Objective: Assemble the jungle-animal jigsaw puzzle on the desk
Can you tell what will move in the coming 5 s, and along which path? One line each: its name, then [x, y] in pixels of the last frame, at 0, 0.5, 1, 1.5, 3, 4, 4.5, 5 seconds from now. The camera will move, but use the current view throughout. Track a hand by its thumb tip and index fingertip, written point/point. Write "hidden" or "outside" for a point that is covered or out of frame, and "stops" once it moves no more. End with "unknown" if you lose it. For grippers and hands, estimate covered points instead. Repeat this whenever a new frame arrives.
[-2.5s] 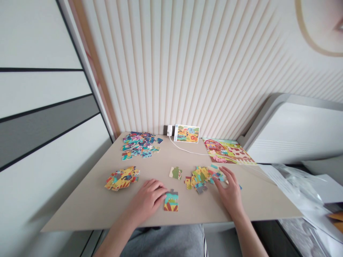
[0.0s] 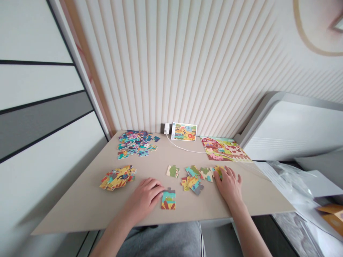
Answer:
green treetop puzzle piece: hidden hidden hidden hidden [202, 174] [196, 161] [197, 159] [201, 159]
right hand: [216, 172]/[218, 168] [206, 178]/[206, 168] [207, 178]/[208, 169] [193, 197]/[188, 188] [217, 179]/[212, 172] [196, 163]/[194, 159] [202, 163]/[198, 161] [205, 163]/[200, 161]

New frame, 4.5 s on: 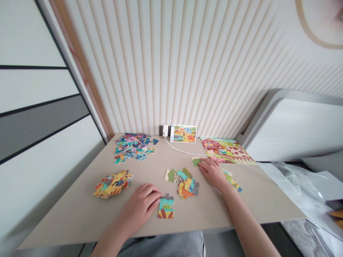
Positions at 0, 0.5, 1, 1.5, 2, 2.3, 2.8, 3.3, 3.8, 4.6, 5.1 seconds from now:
orange lion puzzle piece: [184, 191] [184, 191] [184, 191] [184, 191] [196, 195] [199, 196] [202, 188] [217, 205] [219, 207] stops
turquoise puzzle piece with olive patch: [184, 174] [184, 174] [183, 177] [189, 175] [195, 173] stops
right hand: [202, 167]/[198, 164] [206, 166]/[201, 164] [186, 187]/[182, 172] [195, 181]/[189, 175] [201, 202]/[197, 196] [202, 201]/[198, 192] [207, 183]/[205, 182] [226, 211]/[225, 208] [224, 218]/[221, 209] [235, 189]/[236, 181] [238, 188]/[245, 181]

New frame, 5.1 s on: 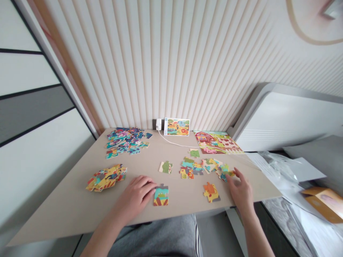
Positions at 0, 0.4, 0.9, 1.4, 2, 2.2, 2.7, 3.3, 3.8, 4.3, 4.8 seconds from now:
green and turquoise puzzle piece: [228, 172] [224, 172] [226, 172] [230, 171] [237, 171] [234, 169] [183, 172] [184, 176] stops
dark green and red puzzle piece: hidden hidden hidden [222, 174] [222, 174] [222, 174] [222, 174] [223, 174] [225, 173] [229, 177] hidden
right hand: [227, 175]/[234, 168] [223, 178]/[228, 170] [225, 178]/[229, 171] [230, 177]/[237, 172] [236, 177]/[243, 174] [233, 176]/[239, 170] [185, 181]/[186, 169] [221, 176]/[224, 169] [225, 178]/[230, 167] [228, 177]/[231, 171] [212, 171]/[214, 161]

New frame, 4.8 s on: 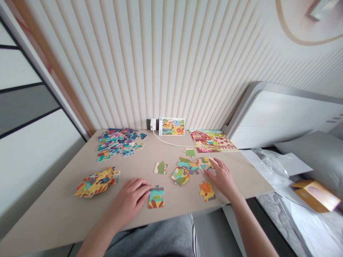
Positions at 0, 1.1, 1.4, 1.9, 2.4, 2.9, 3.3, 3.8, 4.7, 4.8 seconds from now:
right hand: [208, 170]/[210, 160] [228, 172]/[227, 168] [209, 169]/[208, 159] [211, 165]/[212, 158] [217, 165]/[218, 157] [220, 171]/[221, 162] [219, 168]/[222, 159] [233, 164]/[236, 160] [196, 173]/[195, 168] [183, 181]/[183, 169]

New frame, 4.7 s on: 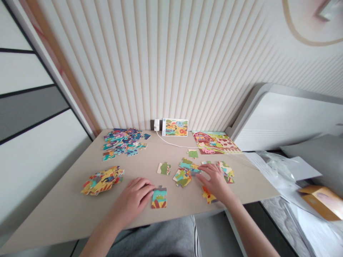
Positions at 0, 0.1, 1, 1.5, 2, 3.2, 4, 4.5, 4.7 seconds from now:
green and turquoise puzzle piece: [182, 177] [182, 177] [187, 176] [205, 163] [181, 177] stops
right hand: [199, 174]/[198, 169] [186, 182]/[186, 170] [193, 181]/[190, 168] [203, 170]/[204, 159] [185, 184]/[181, 173] [215, 171]/[213, 166] [223, 169]/[224, 162] [222, 168]/[228, 162] [221, 169]/[227, 163]

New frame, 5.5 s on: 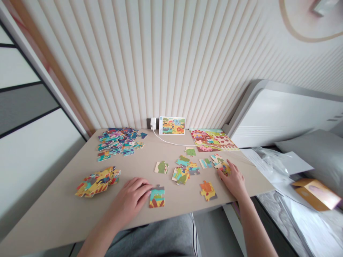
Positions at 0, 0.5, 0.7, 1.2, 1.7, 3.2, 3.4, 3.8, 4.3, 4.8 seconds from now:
dark green and red puzzle piece: hidden [233, 177] [241, 176] [233, 170] [231, 171] hidden hidden [234, 174] stops
yellow puzzle piece: [225, 170] [222, 169] [222, 169] [222, 169] [222, 169] [230, 160] [225, 159] [230, 158] [220, 178] [218, 180]
right hand: [220, 169]/[227, 160] [229, 177]/[239, 168] [240, 175]/[246, 171] [239, 174]/[241, 171] [238, 172]/[237, 167] [229, 163]/[238, 152] [226, 161]/[228, 156] [232, 162]/[237, 158] [224, 178]/[227, 180] [223, 175]/[225, 179]

